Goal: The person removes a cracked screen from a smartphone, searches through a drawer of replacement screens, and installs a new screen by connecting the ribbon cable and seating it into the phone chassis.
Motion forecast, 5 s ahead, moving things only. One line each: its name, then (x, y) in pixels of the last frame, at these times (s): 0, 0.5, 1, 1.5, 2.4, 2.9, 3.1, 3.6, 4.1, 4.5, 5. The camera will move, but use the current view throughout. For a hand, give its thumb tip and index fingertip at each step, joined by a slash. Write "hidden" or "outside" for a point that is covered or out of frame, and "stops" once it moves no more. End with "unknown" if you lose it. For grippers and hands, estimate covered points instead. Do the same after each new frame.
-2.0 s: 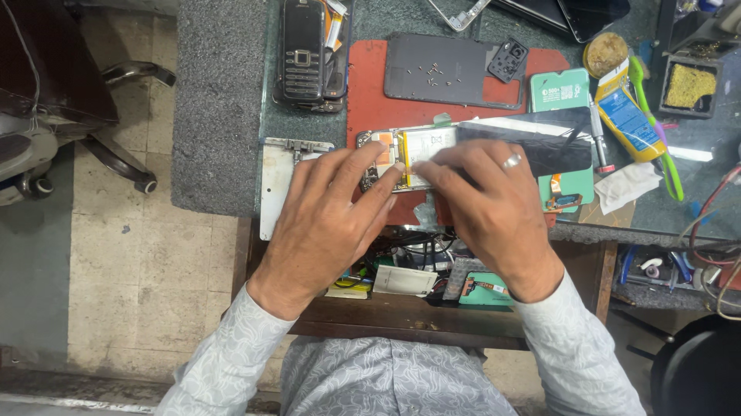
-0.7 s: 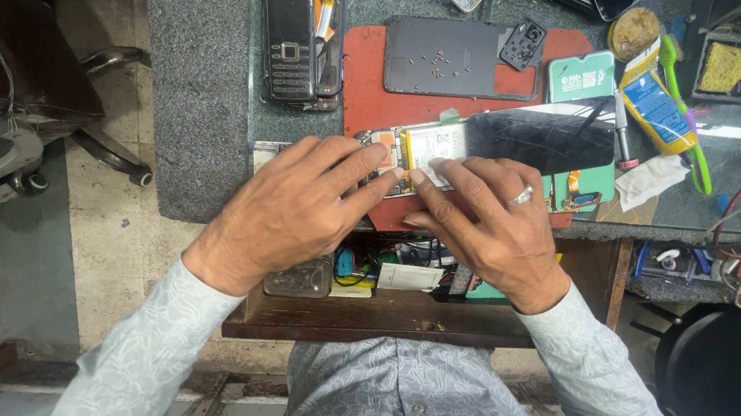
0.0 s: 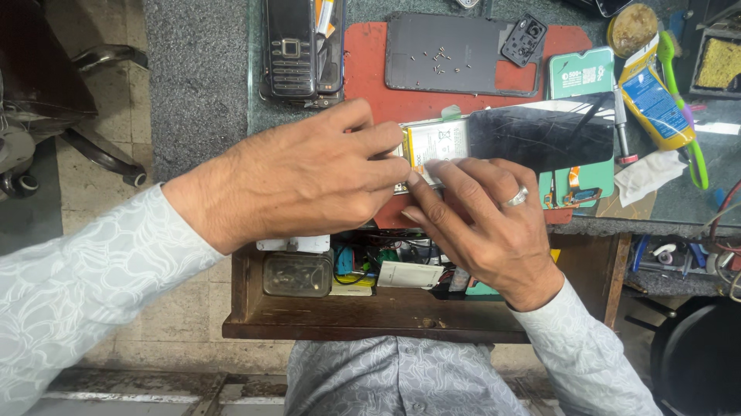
left hand: (363, 190)/(349, 182) (354, 196)/(387, 171) (370, 178)/(386, 148) (375, 162)/(374, 155) (387, 241)/(413, 206) (388, 221)/(410, 197) (384, 222)/(408, 199) (389, 218)/(410, 197) (379, 210)/(412, 190) (375, 203)/(416, 184) (370, 211)/(415, 188)
right hand: (414, 211)/(413, 180) (424, 216)/(404, 181) (449, 210)/(406, 182) (490, 244)/(484, 211) (456, 253)/(460, 224) (451, 237)/(452, 208) (445, 236)/(444, 208) (441, 232)/(439, 204) (446, 223)/(446, 193) (453, 217)/(453, 184) (437, 225)/(449, 189)

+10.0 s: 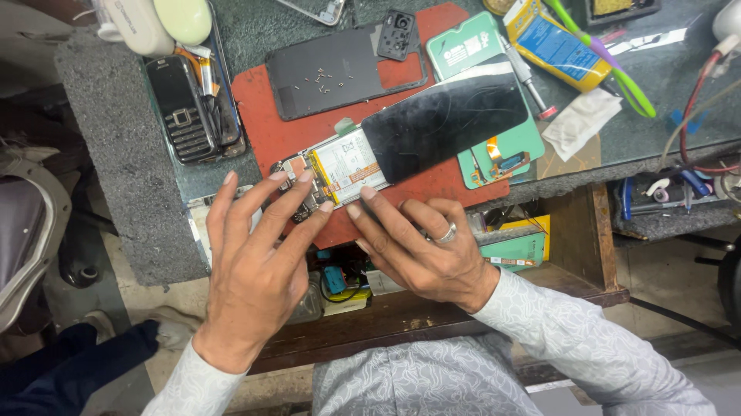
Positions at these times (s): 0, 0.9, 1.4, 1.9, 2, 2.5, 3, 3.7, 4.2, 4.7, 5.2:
cracked black phone screen: (445, 120) (458, 118) (449, 116) (437, 115) (441, 117) (433, 113) (427, 127) (431, 125) (431, 127) (425, 134) (431, 129)
open phone chassis with battery: (340, 165) (325, 167) stops
left hand: (296, 241)/(326, 207) (437, 185)/(429, 107) (424, 188)/(376, 158) (403, 191)/(345, 159) (408, 190)/(342, 161) (407, 192)/(343, 157) (420, 186)/(343, 146) (414, 184)/(338, 128) (411, 186)/(336, 141) (405, 190)/(344, 175) (413, 193)/(350, 180)
right hand: (367, 235)/(357, 203) (502, 192)/(528, 189) (476, 140)/(586, 64) (389, 164)/(500, 83) (408, 138)/(501, 88) (378, 165)/(486, 78) (494, 50)/(505, 77) (517, 62)/(512, 73) (510, 66)/(504, 74) (488, 74)/(491, 53) (498, 82)/(493, 66)

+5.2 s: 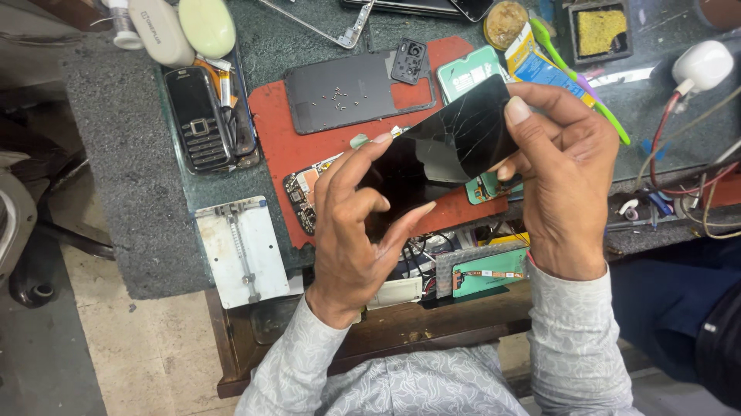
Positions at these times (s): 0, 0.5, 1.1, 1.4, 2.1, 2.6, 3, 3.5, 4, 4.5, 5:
cracked black phone screen: (440, 148) (462, 147) (459, 158) (459, 156) (462, 156) (461, 155) (461, 155) (448, 173) (1, 269) (145, 124) (144, 90)
open phone chassis with battery: (342, 176) (342, 176) (367, 184) (365, 179) (371, 186) (368, 185) (369, 186) (313, 187) stops
left hand: (433, 206)/(382, 192) (307, 205)/(304, 198) (333, 208)/(327, 195) (321, 196)/(317, 181) (336, 234)/(333, 225) (337, 235)/(325, 208) (345, 232)/(335, 218) outside/(277, 298) outside (47, 148)/(30, 134) (132, 175)/(127, 167)
right hand: (514, 108)/(506, 94) (547, 144)/(542, 123) (548, 170)/(547, 145) (547, 168)/(545, 143) (547, 168)/(549, 140) (543, 172)/(548, 141) (543, 174)/(551, 141) (528, 224)/(551, 157) (231, 364)/(215, 337) (352, 299)/(358, 287) (354, 295)/(356, 283)

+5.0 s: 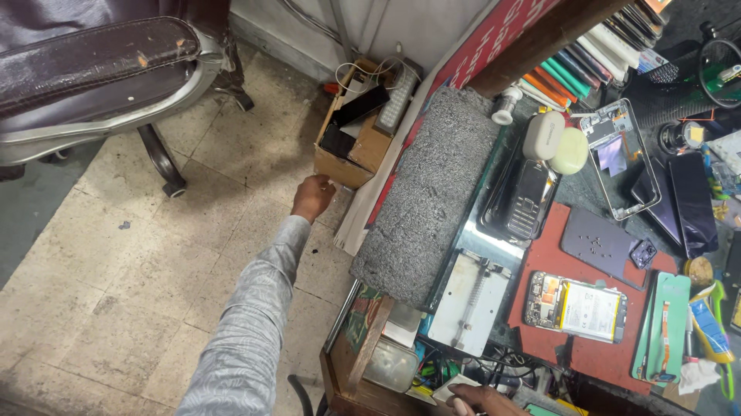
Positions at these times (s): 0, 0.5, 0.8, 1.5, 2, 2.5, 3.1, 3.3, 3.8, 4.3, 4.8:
replacement screen with green backing and orange ribbon cable: (665, 328) (665, 328) (665, 328) (665, 328) (676, 344) (738, 359) (686, 354) (685, 372) (684, 375) (694, 365) (694, 365)
left hand: (348, 172)/(337, 160) (362, 144)/(363, 135) (376, 212)/(377, 200) outside (706, 413)/outside outside outside/(713, 325) (725, 388)/(691, 327) (650, 366)/(674, 360) (613, 356)/(655, 351) (615, 355)/(632, 346)
right hand: (451, 391)/(450, 379) (507, 406)/(509, 406) (692, 398)/(740, 397) (708, 411)/outside outside outside outside outside (727, 376)/(705, 356) (672, 387)/(707, 366) (640, 362)/(652, 351)

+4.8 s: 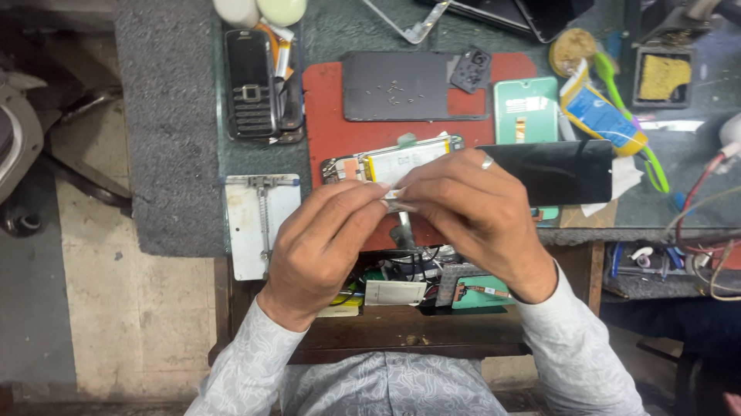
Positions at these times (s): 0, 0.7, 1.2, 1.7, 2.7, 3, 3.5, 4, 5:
open phone chassis with battery: (394, 170) (394, 170) (395, 175) (395, 176) (397, 182) (397, 182) (401, 178) (403, 182) (415, 201)
left hand: (373, 215)/(380, 197) (357, 232)/(350, 202) (365, 229)/(356, 196) (371, 230)/(357, 197) (355, 228)/(355, 196) (355, 219)/(351, 178) (359, 205)/(354, 176) (355, 207)/(357, 179) (391, 262)/(399, 247)
right hand: (419, 207)/(409, 192) (414, 199)/(393, 188) (413, 205)/(391, 187) (410, 211)/(388, 189) (452, 234)/(453, 224) (463, 245)/(462, 240) (463, 244)/(464, 240) (508, 255)/(507, 250) (644, 287)/(650, 282)

